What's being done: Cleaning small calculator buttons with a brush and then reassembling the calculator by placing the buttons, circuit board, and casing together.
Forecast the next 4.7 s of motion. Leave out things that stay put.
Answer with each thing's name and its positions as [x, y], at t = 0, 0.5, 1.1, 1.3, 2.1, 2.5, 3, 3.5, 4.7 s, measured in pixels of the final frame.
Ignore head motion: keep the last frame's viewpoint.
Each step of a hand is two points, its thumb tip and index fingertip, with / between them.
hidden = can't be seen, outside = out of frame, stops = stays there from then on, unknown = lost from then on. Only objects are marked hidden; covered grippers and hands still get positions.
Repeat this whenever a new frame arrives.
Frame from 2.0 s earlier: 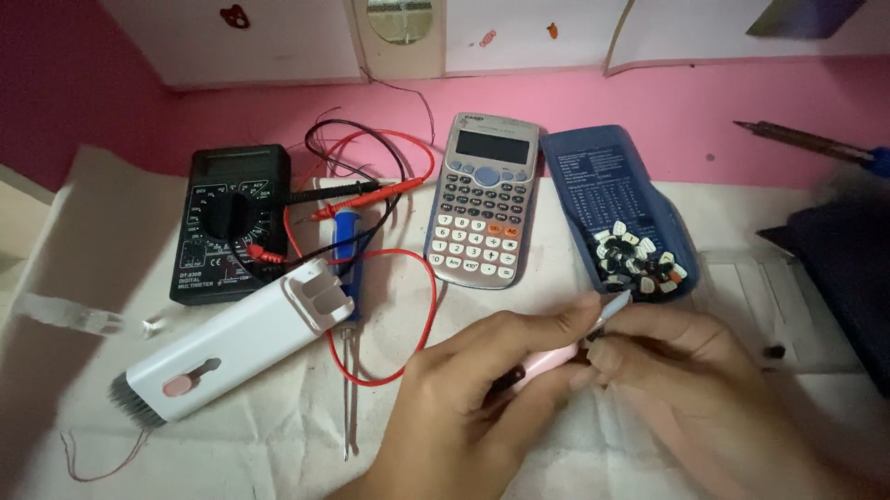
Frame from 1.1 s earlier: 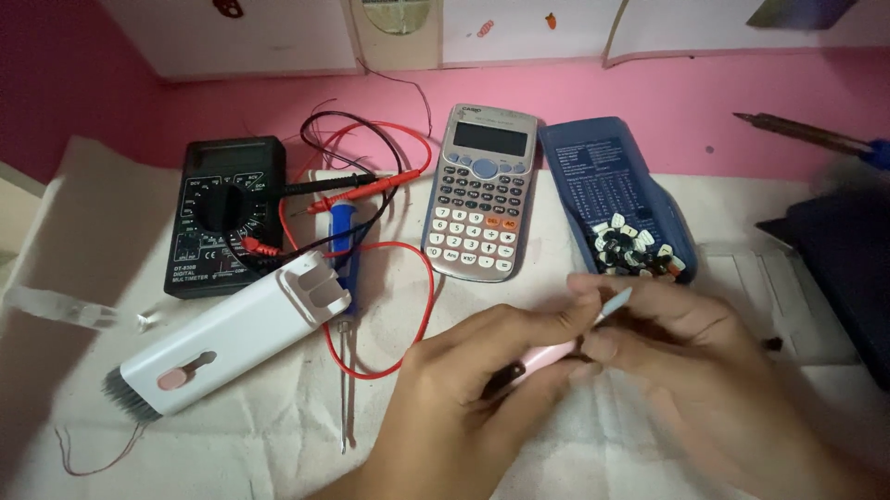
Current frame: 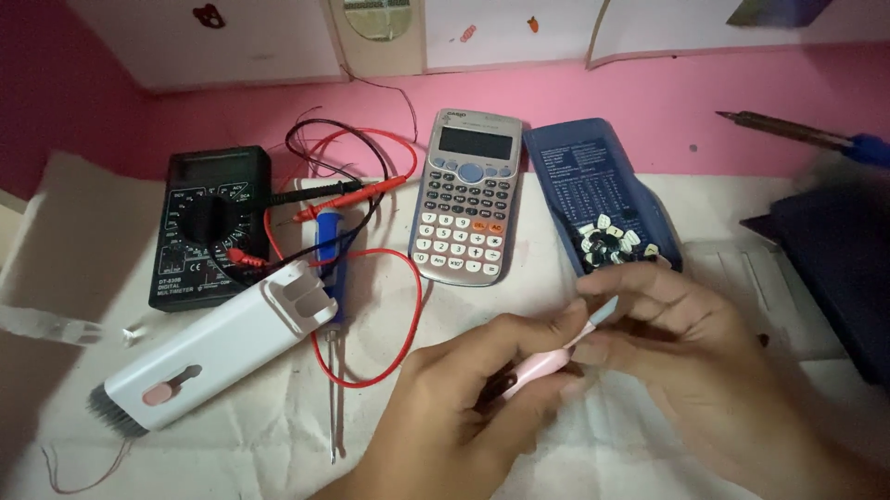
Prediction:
small dark calculator button: [573, 353] [577, 353] [578, 344] [578, 341] [582, 335] [580, 341] [577, 348] [575, 355] [574, 337]
left hand: [577, 389]/[577, 335] [577, 388]/[570, 341] [579, 390]/[577, 341] [572, 379]/[567, 329] [569, 383]/[566, 331] [565, 378]/[558, 326] [569, 385]/[574, 339] [570, 381]/[575, 336] [566, 373]/[557, 331]
right hand: [582, 350]/[579, 290] [585, 351]/[581, 288] [586, 354]/[586, 292] [583, 351]/[584, 292] [577, 352]/[568, 303] [591, 337]/[566, 309] [574, 358]/[574, 339] [585, 349]/[579, 317] [578, 353]/[571, 290]

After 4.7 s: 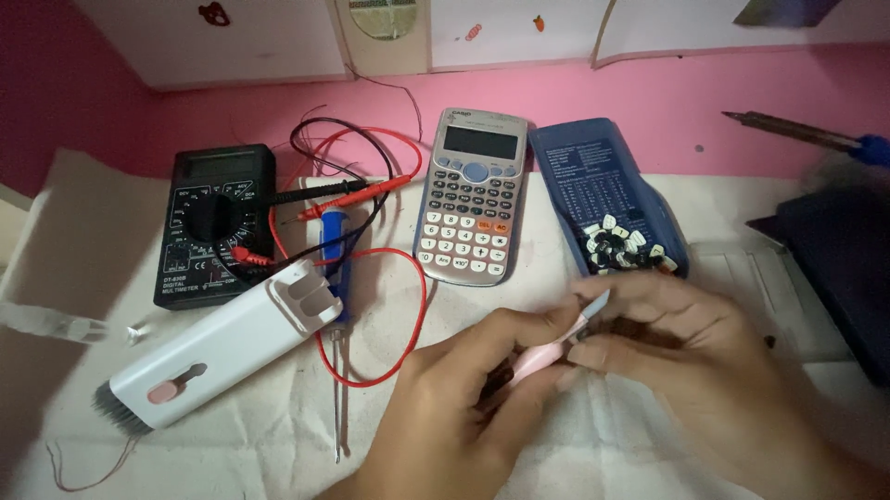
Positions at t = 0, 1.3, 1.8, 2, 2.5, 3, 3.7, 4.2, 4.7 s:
pink cleaning pen brush: [545, 354] [531, 338] [508, 318] [503, 313] [499, 312] [522, 329] [538, 339] [553, 349] [556, 350]
small dark calculator button: [578, 337] [601, 285] hidden hidden hidden hidden hidden hidden hidden
small black calculator button: [769, 340] [769, 340] [769, 340] [769, 340] hidden hidden hidden hidden [575, 334]
left hand: [572, 375]/[563, 333] [564, 362]/[561, 318] [535, 335]/[532, 286] [531, 327]/[527, 281] [532, 330]/[521, 278] [556, 349]/[542, 291] [570, 368]/[562, 297] [585, 376]/[576, 325] [585, 379]/[573, 339]
right hand: [582, 355]/[576, 291] [628, 297]/[639, 260] [707, 268]/[686, 258] [764, 311]/[752, 307] [783, 328]/[782, 332] [683, 324]/[676, 347] [563, 336]/[556, 312] [575, 336]/[574, 285] [588, 342]/[584, 277]

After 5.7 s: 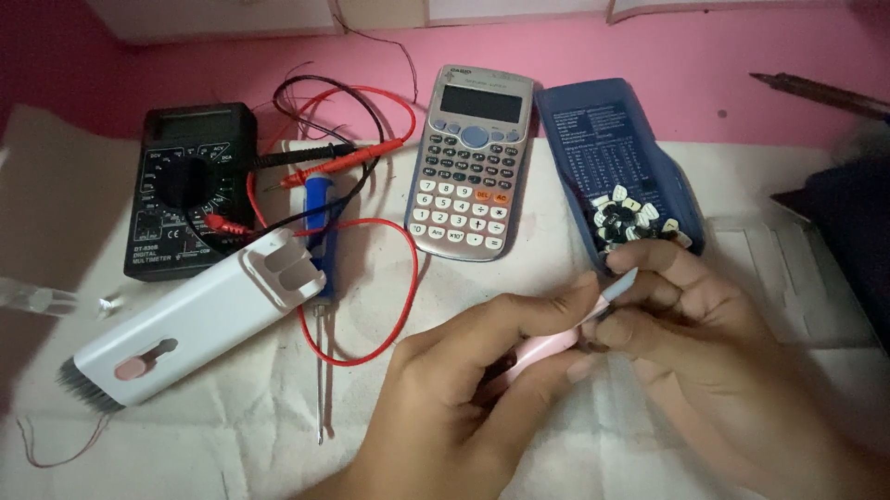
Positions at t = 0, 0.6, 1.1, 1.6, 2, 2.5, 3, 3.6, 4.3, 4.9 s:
pink cleaning pen brush: [556, 342] [562, 349] [563, 342] [563, 346] [564, 346] [560, 341] [562, 345] [568, 356] [559, 339] [561, 342]
small black calculator button: [595, 318] [598, 329] [593, 325] [592, 331] [592, 337] [591, 330] [592, 335] [590, 333] [588, 330] [598, 323]
right hand: [608, 328]/[612, 260] [609, 324]/[615, 274] [614, 322]/[614, 275] [611, 324]/[616, 271] [606, 333]/[609, 278] [607, 320]/[598, 301] [614, 323]/[614, 302] [593, 342]/[595, 309] [607, 316]/[575, 285] [612, 327]/[628, 308]

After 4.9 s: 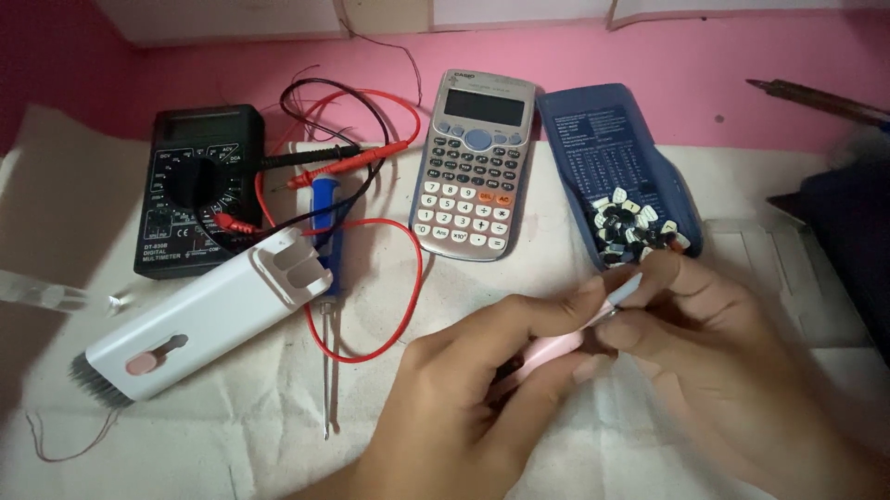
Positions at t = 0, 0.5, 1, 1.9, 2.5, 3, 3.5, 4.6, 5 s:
pink cleaning pen brush: [562, 343] [569, 349] [568, 349] [564, 349] [562, 351] [562, 351] [543, 318] [548, 319] [563, 328]
small black calculator button: [598, 325] hidden hidden [603, 331] [597, 332] [597, 331] [614, 278] [613, 290] [615, 308]
left hand: [597, 363]/[597, 325] [598, 372]/[601, 318] [598, 376]/[595, 318] [587, 370]/[590, 333] [595, 370]/[590, 325] [589, 370]/[591, 325] [573, 345]/[569, 270] [571, 342]/[582, 259] [575, 348]/[603, 270]
right hand: [611, 330]/[627, 311] [616, 331]/[618, 287] [617, 331]/[623, 277] [598, 353]/[628, 269] [588, 346]/[614, 265] [596, 336]/[620, 272] [633, 280]/[607, 273] [630, 298]/[601, 283] [617, 332]/[634, 253]

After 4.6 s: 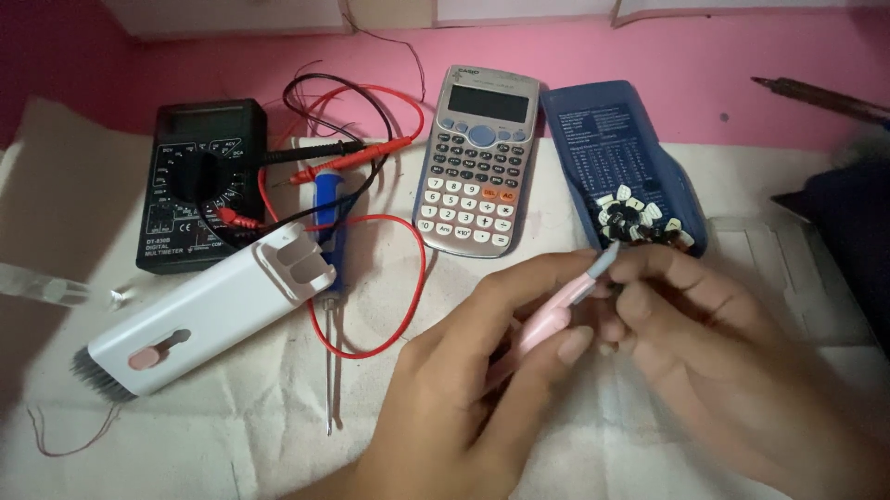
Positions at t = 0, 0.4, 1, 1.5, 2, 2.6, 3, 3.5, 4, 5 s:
pink cleaning pen brush: [552, 318] [566, 328] [583, 351] [530, 294] [517, 285] [511, 287] [533, 295] [560, 305] [566, 323] [584, 319]
small black calculator button: [616, 289] [617, 307] hidden hidden hidden hidden hidden hidden hidden hidden
small blue-grey calculator button: hidden hidden hidden [747, 340] [747, 340] [747, 340] [729, 335] [590, 290] [598, 301] [599, 311]
left hand: [575, 341]/[586, 257] [579, 347]/[607, 269] [584, 362]/[623, 289] [542, 313]/[553, 238] [534, 301]/[537, 230] [521, 306]/[527, 238] [550, 317]/[555, 242] [574, 323]/[594, 250] [578, 343]/[610, 263] [571, 347]/[602, 279]
right hand: [632, 297]/[604, 282] [619, 331]/[637, 253] [612, 317]/[637, 229] [675, 226]/[663, 218] [793, 313]/[777, 315] [770, 386]/[763, 362] [748, 341]/[771, 338] [606, 315]/[573, 288] [603, 324]/[596, 301] [600, 323]/[606, 270]

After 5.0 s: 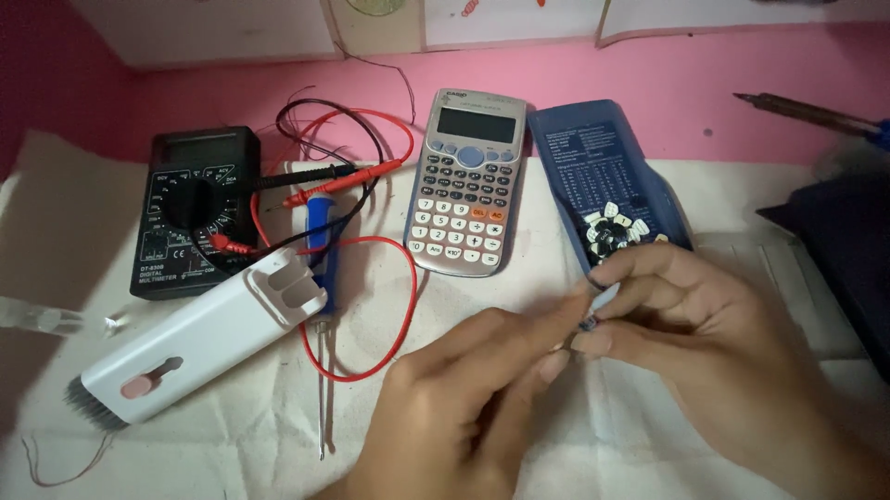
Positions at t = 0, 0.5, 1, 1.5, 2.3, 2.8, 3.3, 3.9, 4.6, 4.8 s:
pink cleaning pen brush: [565, 336] [563, 339] [558, 347] [546, 345] [561, 347] [554, 341] [553, 343] [565, 351] [552, 339] [557, 341]
small blue-grey calculator button: [588, 324] [589, 321] [593, 324] [596, 317] [592, 331] [587, 322] [582, 331] [585, 349] [593, 320] [589, 329]
right hand: [589, 336]/[594, 283] [592, 338]/[597, 283] [593, 344]/[600, 288] [592, 332]/[596, 280] [592, 337]/[586, 325] [588, 328]/[590, 337] [597, 334]/[606, 318] [597, 343]/[594, 322] [591, 342]/[585, 276] [600, 332]/[597, 270]

